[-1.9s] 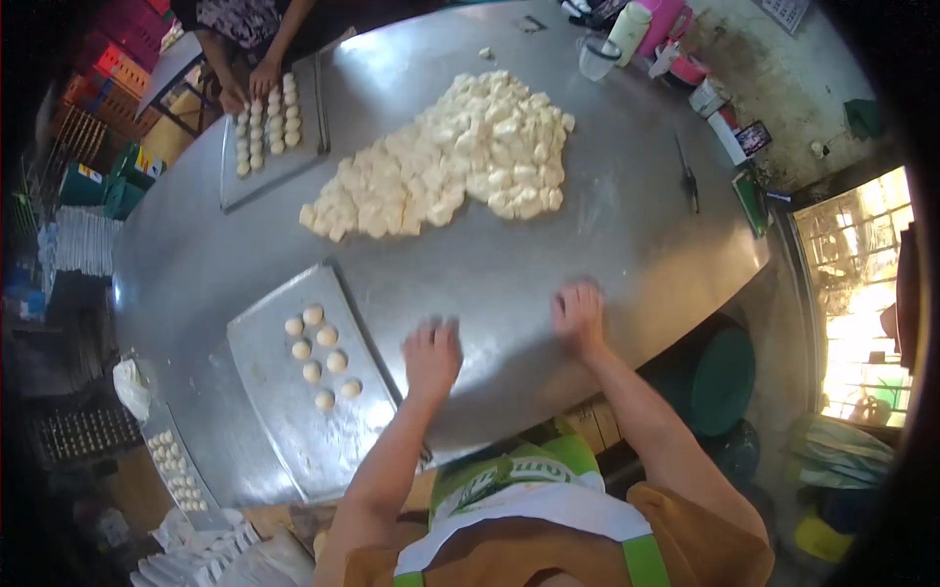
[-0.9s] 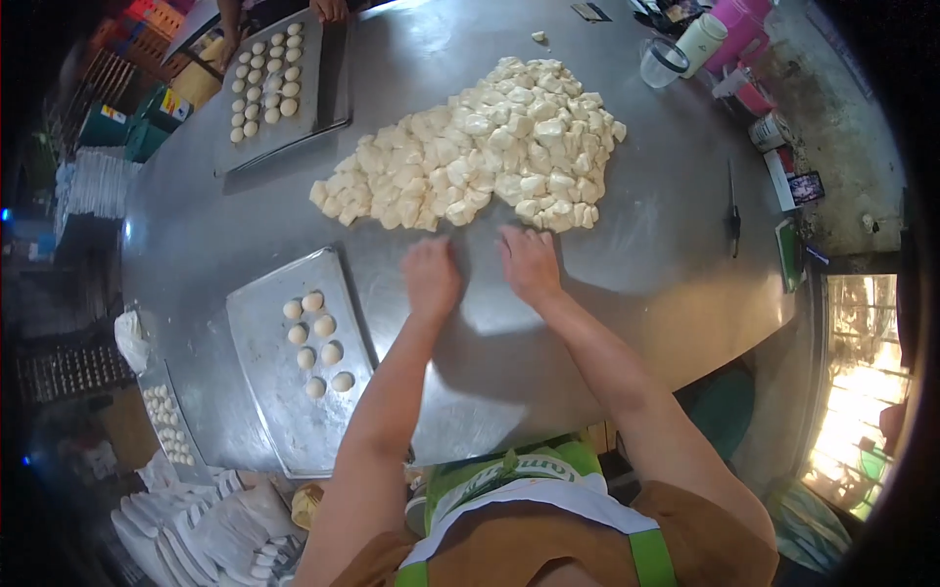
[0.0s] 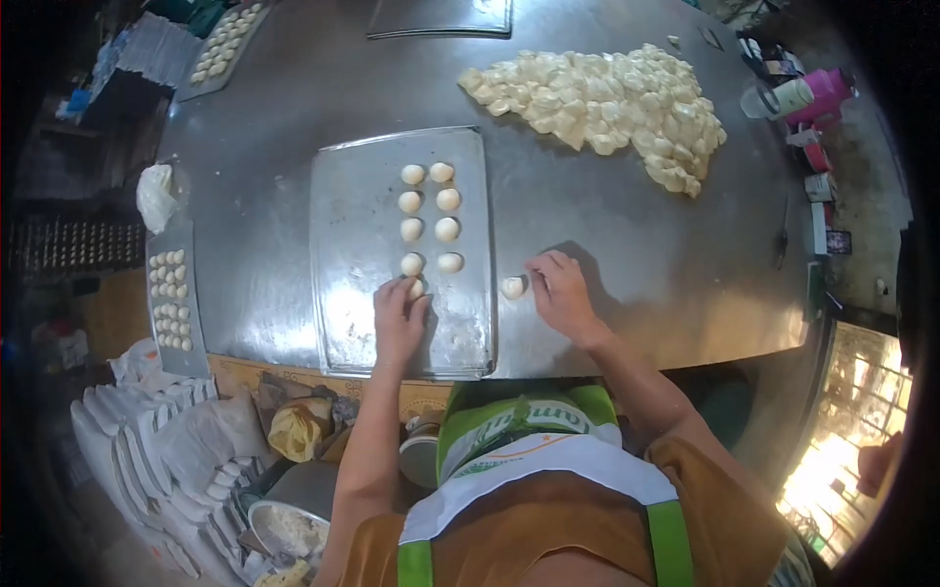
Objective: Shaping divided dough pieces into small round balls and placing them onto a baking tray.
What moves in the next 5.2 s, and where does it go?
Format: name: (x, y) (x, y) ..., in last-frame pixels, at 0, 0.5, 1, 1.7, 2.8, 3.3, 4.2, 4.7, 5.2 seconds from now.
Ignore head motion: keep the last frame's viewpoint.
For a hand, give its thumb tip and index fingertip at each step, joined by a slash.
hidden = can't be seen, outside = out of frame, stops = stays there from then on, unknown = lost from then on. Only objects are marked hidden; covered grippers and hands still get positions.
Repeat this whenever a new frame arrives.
small dough ball: (513, 286) (524, 278) (503, 277) hidden (452, 292) stops
left hand: (422, 301)/(412, 281) (417, 302)/(407, 278) (420, 304)/(412, 279) (492, 272)/(482, 250) (594, 260)/(588, 243) (589, 223)/(589, 215) (565, 199)/(564, 196) (425, 328)/(417, 309) (487, 286)/(485, 268)
right hand: (525, 279)/(525, 269) (526, 292)/(524, 268) (510, 287)/(509, 262) (634, 228)/(638, 219) (638, 253)/(640, 247) (620, 241)/(620, 232) (608, 202)/(610, 194) (464, 336)/(460, 320) (651, 169)/(657, 168)

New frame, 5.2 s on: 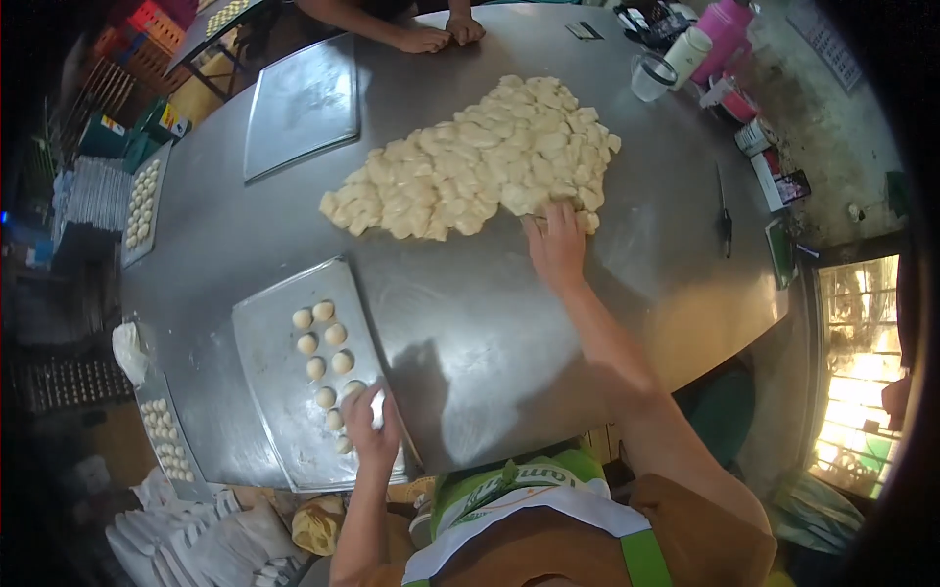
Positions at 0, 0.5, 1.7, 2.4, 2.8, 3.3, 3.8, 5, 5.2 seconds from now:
small dough ball: hidden (522, 191) hidden hidden (347, 345) (259, 338) stops
small dough ball: hidden (568, 331) hidden hidden (387, 300) (280, 328) stops
left hand: (389, 402)/(378, 390) (517, 198)/(505, 183) (462, 342)/(459, 327) (434, 261)/(431, 253) (356, 352)/(354, 334) (274, 362)/(250, 348) (415, 224)/(415, 203) (476, 295)/(473, 285) (450, 329)/(450, 317)
right hand: (531, 225)/(538, 220) (573, 340)/(581, 332) (514, 323)/(507, 308) (460, 243)/(459, 229) (409, 307)/(401, 289) (348, 266)/(351, 256) (501, 225)/(503, 225) (501, 283)/(500, 275) (525, 312)/(521, 303)

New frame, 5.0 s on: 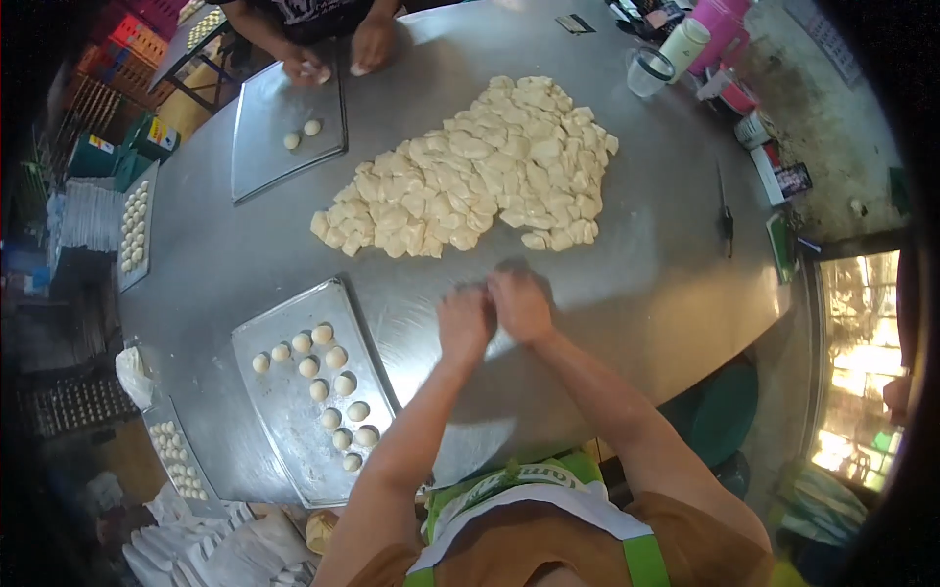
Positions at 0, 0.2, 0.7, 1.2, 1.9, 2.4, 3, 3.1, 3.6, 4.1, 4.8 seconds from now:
small dough ball: hidden hidden (504, 319) (287, 383) (290, 376) stops
small dough ball: hidden hidden hidden hidden (424, 233) (451, 375) (403, 367) hidden hidden hidden hidden
small dough ball: hidden hidden hidden hidden (524, 332) (560, 335) (480, 377) (490, 386) (497, 408) hidden hidden
left hand: (477, 307)/(474, 297) (452, 343)/(451, 332) (429, 346)/(429, 333) (289, 390)/(274, 377) (419, 238)/(416, 216) (451, 366)/(446, 359) (425, 354)/(422, 361) (454, 377)/(452, 374) (486, 411)/(491, 395) (460, 358)/(453, 337) (466, 314)/(461, 304)
right hand: (502, 294)/(501, 285) (528, 322)/(523, 312) (496, 319)/(490, 300) (299, 374)/(293, 363) (522, 335)/(532, 326) (547, 346)/(559, 326) (521, 386)/(518, 372) (526, 385)/(525, 373) (485, 398)/(499, 386) (560, 355)/(569, 345) (490, 311)/(484, 298)

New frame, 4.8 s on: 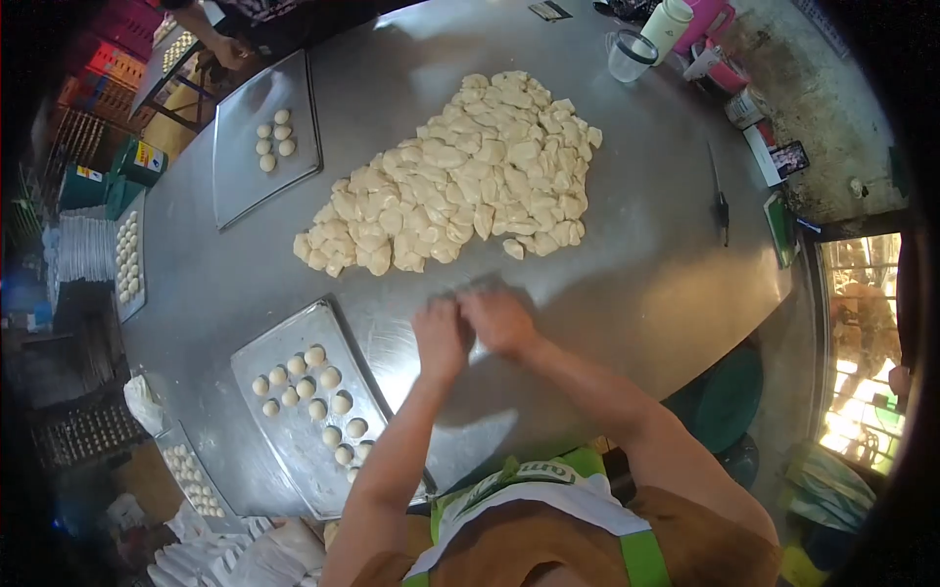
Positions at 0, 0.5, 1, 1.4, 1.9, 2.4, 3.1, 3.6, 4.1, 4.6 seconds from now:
small dough ball: hidden hidden hidden hidden hidden (382, 407) (281, 426) stops
small dough ball: hidden hidden hidden hidden hidden (438, 332) (299, 417) stops
left hand: (454, 324)/(449, 314) (445, 310)/(441, 299) (436, 326)/(433, 318) (426, 344)/(426, 335) (414, 316)/(410, 306) (393, 414)/(385, 397) (301, 432)/(277, 422) (511, 234)/(524, 218) (450, 375)/(447, 366) (436, 361)/(433, 351)
right hand: (479, 318)/(472, 305) (460, 296)/(464, 285) (520, 292)/(519, 278) (499, 327)/(494, 312) (465, 292)/(462, 280) (438, 343)/(428, 326) (470, 346)/(467, 332) (525, 311)/(527, 297) (555, 383)/(563, 375) (525, 350)/(522, 339)

